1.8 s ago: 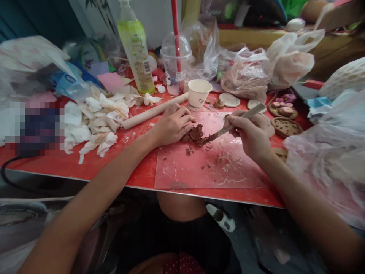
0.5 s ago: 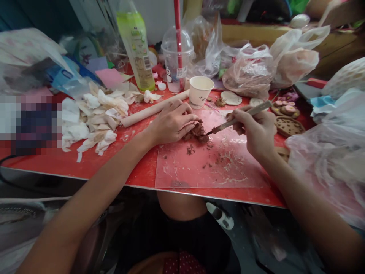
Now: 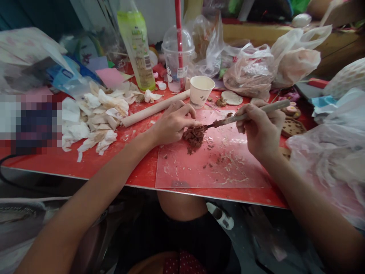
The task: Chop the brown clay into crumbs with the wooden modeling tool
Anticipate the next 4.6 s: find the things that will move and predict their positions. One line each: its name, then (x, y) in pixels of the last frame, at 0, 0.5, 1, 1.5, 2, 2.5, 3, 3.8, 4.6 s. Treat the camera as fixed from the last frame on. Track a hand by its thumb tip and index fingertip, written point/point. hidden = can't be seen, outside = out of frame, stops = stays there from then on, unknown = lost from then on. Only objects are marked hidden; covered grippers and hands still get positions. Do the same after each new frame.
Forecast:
wooden modeling tool: (246, 116) (239, 116) (233, 119) (237, 119) (235, 119) (237, 118) (241, 120) (238, 126) (241, 125)
left hand: (189, 123)/(201, 126) (189, 122)/(198, 126) (197, 127)/(195, 131) (187, 113)/(195, 117) (188, 121)/(190, 128) (184, 122)/(193, 128) (189, 132)/(194, 118) (190, 136)/(194, 124) (191, 137)/(194, 125)
right hand: (244, 105)/(241, 116) (235, 108)/(233, 119) (229, 112)/(228, 121) (232, 113)/(229, 122) (229, 114)/(226, 122) (233, 112)/(230, 120) (236, 114)/(233, 122) (233, 121)/(230, 128) (235, 119)/(232, 127)

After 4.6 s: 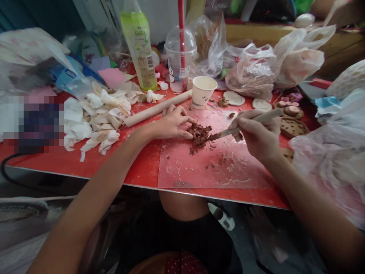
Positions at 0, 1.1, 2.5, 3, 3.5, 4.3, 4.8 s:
wooden modeling tool: (244, 126) (240, 124) (243, 125) (242, 117) (238, 120) (229, 122) (228, 125)
left hand: (193, 137)/(196, 125) (193, 137)/(196, 125) (197, 136)/(192, 126) (195, 114)/(195, 115) (201, 119)/(204, 116) (206, 121)/(203, 119) (203, 117)/(200, 120)
right hand: (238, 119)/(235, 127) (232, 119)/(228, 128) (249, 109)/(241, 130) (246, 107)/(241, 115) (239, 115)/(238, 118) (229, 126)/(227, 124) (226, 131)/(227, 133)

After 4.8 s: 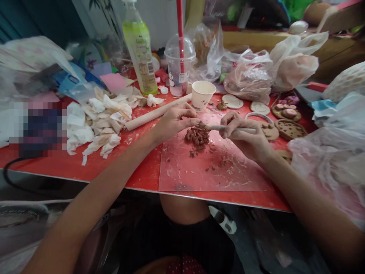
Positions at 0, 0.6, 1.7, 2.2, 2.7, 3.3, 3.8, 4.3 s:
wooden modeling tool: (227, 129) (229, 128) (239, 122) (247, 117) (247, 117) (245, 118) (242, 119) (238, 127)
left hand: (203, 121)/(200, 124) (206, 124)/(202, 123) (195, 105)/(189, 120) (196, 126)/(199, 122) (196, 122)/(195, 116) (194, 131)/(191, 120) (191, 132)/(195, 118) (178, 117)/(186, 108)
right hand: (226, 135)/(227, 137) (228, 136)/(232, 141) (242, 127)/(243, 129) (255, 118)/(257, 118) (253, 118)/(257, 118) (252, 118)/(256, 120) (244, 118)/(244, 116) (237, 125)/(238, 128)

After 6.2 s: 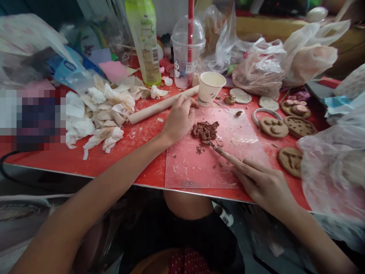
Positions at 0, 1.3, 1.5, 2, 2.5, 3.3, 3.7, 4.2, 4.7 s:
wooden modeling tool: (240, 164) (240, 167) (240, 167) (250, 167) (243, 168) (239, 162) (248, 160) (240, 159) (250, 152)
right hand: (236, 171)/(225, 152) (237, 172)/(224, 153) (236, 173)/(223, 154) (246, 175)/(234, 156) (239, 175)/(229, 158) (232, 165)/(223, 147) (243, 165)/(233, 149) (233, 163)/(225, 146) (244, 157)/(235, 142)

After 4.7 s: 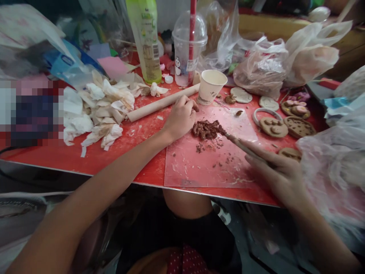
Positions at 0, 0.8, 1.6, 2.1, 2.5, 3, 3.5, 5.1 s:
wooden modeling tool: (251, 151) (240, 155) (249, 152) (244, 161) (251, 150) (248, 141) (239, 156) (247, 158)
right hand: (245, 157)/(235, 142) (231, 157)/(221, 141) (254, 154)/(244, 142) (247, 166)/(239, 159) (253, 153)/(245, 142) (248, 145)/(240, 133) (234, 159)/(226, 144) (244, 168)/(233, 152)

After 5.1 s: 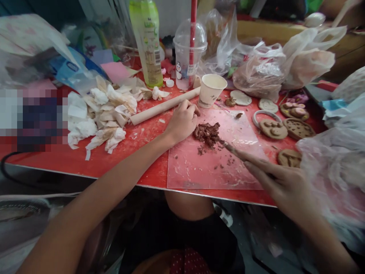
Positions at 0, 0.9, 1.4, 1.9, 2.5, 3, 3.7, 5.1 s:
wooden modeling tool: (248, 160) (242, 158) (260, 150) (245, 158) (244, 153) (253, 161) (246, 150) (243, 167)
right hand: (245, 170)/(234, 154) (238, 162)/(228, 148) (256, 156)/(249, 140) (241, 161)/(227, 145) (233, 151)/(226, 137) (248, 162)/(237, 150) (239, 150)/(228, 136) (236, 169)/(232, 167)

